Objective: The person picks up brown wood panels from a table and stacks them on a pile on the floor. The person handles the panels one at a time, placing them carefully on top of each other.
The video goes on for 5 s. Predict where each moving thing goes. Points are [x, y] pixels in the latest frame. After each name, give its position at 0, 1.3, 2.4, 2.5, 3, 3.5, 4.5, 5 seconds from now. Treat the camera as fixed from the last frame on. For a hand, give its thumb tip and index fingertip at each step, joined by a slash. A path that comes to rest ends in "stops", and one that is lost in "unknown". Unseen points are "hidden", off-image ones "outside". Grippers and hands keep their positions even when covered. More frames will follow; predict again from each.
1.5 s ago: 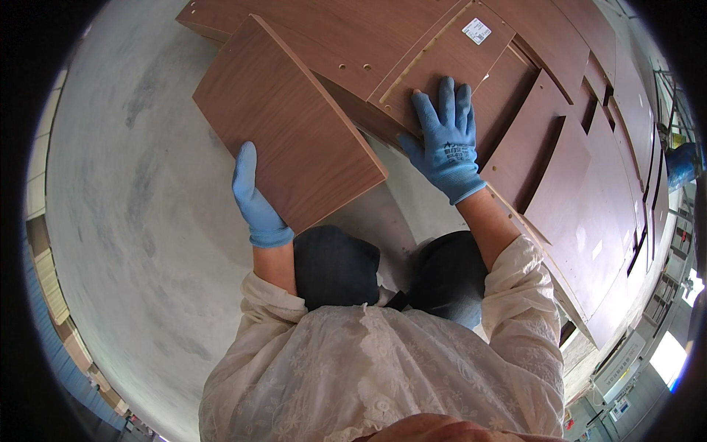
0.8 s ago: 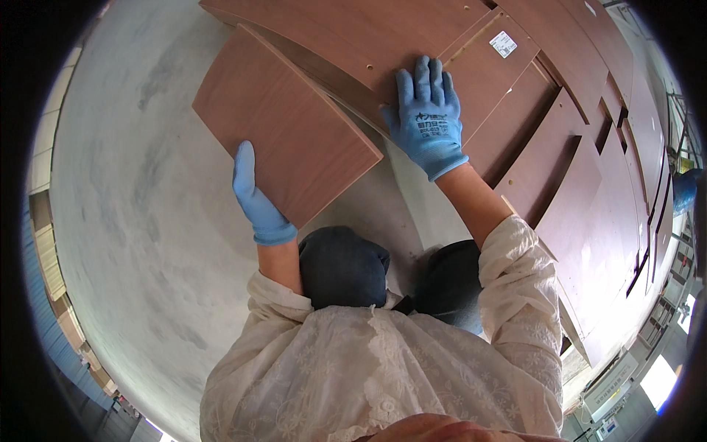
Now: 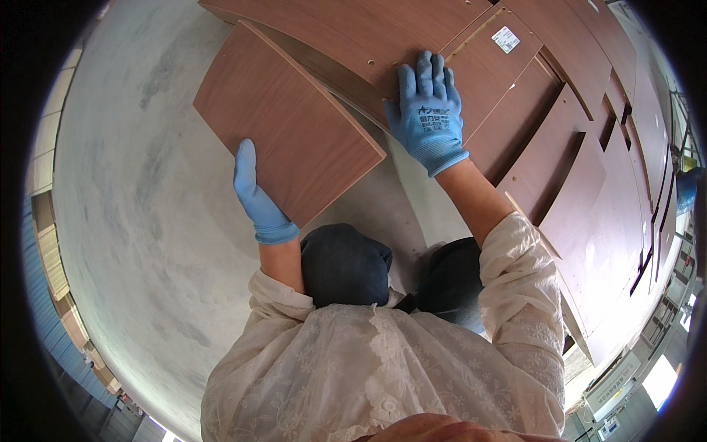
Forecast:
small brown wood panel: [285, 123] [295, 120] [372, 106] [420, 107] [577, 204] [565, 198] [580, 184] [580, 184]
left hand: [243, 143]/[258, 127] [258, 134]/[269, 119] [335, 127]/[348, 110] [368, 123]/[382, 106] [488, 88]/[493, 78] [525, 30]/[517, 15] [207, 6]/[206, 9] outside
right hand: [390, 98]/[408, 66] [468, 83]/[508, 68] [435, 143]/[430, 124] [497, 155]/[484, 134] [595, 234]/[587, 229] [580, 231]/[584, 234] [419, 109]/[430, 63] [388, 94]/[397, 52]

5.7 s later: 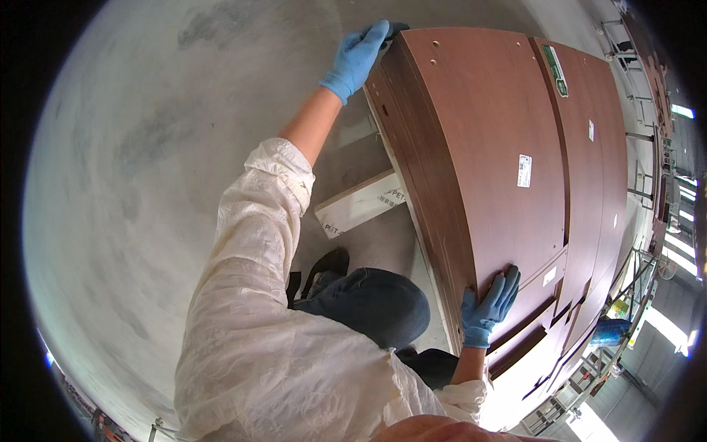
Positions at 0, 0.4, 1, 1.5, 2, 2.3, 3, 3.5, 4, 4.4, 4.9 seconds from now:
left hand: [386, 28]/[392, 31] [396, 38]/[403, 33] [392, 44]/[399, 33] [389, 45]/[395, 33] [389, 45]/[393, 34] [391, 44]/[393, 33] [399, 38]/[400, 17] [532, 328]/[552, 320] [494, 365]/[521, 346] [503, 368]/[528, 352] [507, 368]/[529, 353]
right hand: [473, 284]/[504, 270] [474, 285]/[503, 271] [424, 100]/[459, 70] [415, 88]/[446, 64] [416, 85]/[447, 62] [417, 85]/[446, 63] [524, 246]/[558, 236] [505, 369]/[508, 373] [506, 367]/[513, 371] [515, 373]/[508, 367] [507, 371]/[504, 371]

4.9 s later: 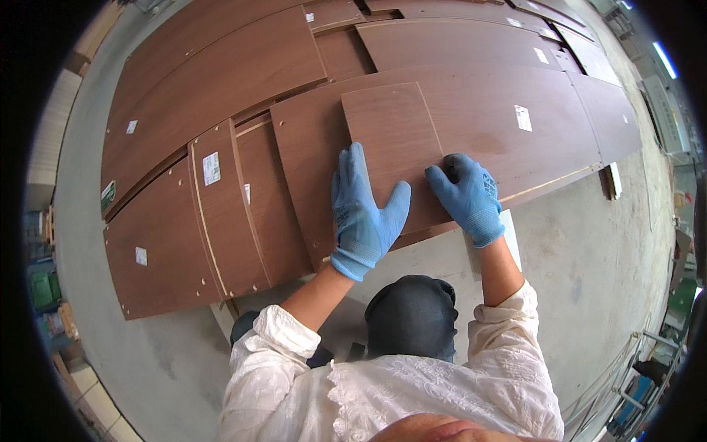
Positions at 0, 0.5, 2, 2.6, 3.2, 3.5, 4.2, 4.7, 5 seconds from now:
left hand: [401, 188]/[359, 148] [360, 180]/[328, 144] unknown
right hand: [430, 173]/[448, 166] [425, 169]/[423, 183] unknown

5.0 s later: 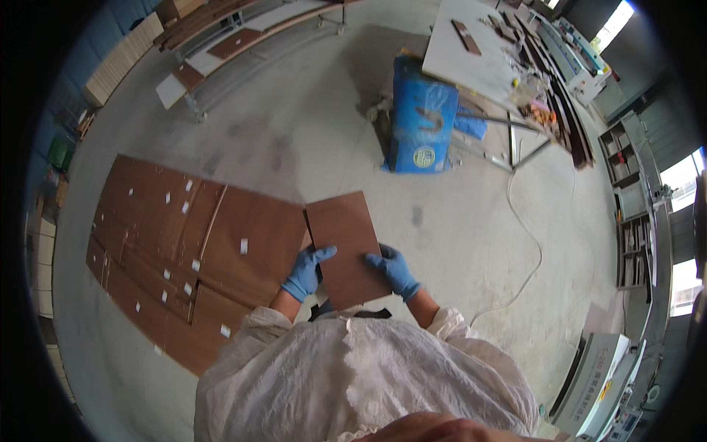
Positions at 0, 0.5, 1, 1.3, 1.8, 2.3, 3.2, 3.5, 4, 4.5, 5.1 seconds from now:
small brown wood panel: [347, 250] [413, 109] [449, 67] [455, 72] [462, 76] hidden hidden hidden hidden hidden hidden
left hand: [333, 242]/[339, 232] [350, 106]/[352, 111] [275, 145]/[274, 156] [277, 85]/[276, 92] [304, 54]/[304, 58] [259, 83]/[259, 91] [205, 88]/[208, 88] [207, 92]/[206, 101] [200, 89]/[205, 94] [203, 95]/[206, 97] [198, 101]/[204, 102]
right hand: [369, 251]/[366, 241] [427, 114]/[425, 114] [457, 68]/[455, 72] [462, 71]/[462, 76] [463, 79]/[464, 83] [416, 38]/[422, 36] [249, 45]/[250, 48] [230, 49]/[231, 52] [223, 56]/[226, 58] stops

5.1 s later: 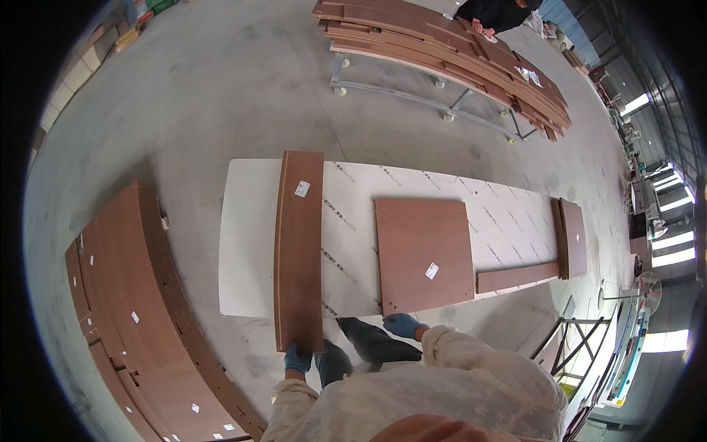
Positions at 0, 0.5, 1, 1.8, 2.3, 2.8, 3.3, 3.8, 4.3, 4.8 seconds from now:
left hand: [290, 342]/[298, 337] [285, 335]/[289, 341] [269, 334]/[267, 338] [357, 350]/[353, 346] [352, 350]/[347, 348] [341, 335]/[336, 335] [340, 323]/[336, 324] [339, 329]/[332, 328] [171, 302]/[171, 302] [164, 313]/[163, 311]
right hand: [382, 329]/[383, 324] [390, 341]/[392, 338] [394, 364]/[394, 361] [443, 413]/[442, 407] [489, 395]/[488, 400] [453, 407]/[452, 408] [450, 394]/[446, 399] [447, 382]/[438, 387] [441, 379]/[437, 381] [433, 373]/[426, 378]

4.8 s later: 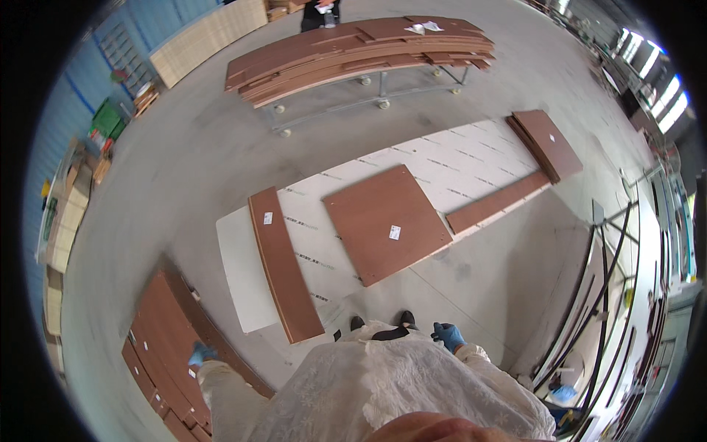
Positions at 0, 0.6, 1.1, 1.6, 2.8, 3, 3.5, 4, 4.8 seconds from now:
left hand: [196, 339]/[197, 340] [405, 292]/[398, 289] [452, 277]/[447, 275] [580, 337]/[583, 331] [580, 421]/[587, 428] [580, 421]/[586, 429] [581, 422]/[588, 430] [581, 422]/[587, 430] [596, 425]/[598, 424]
right hand: [434, 323]/[433, 331] [482, 358]/[473, 365] [500, 380]/[489, 381] [490, 397]/[485, 393] unknown

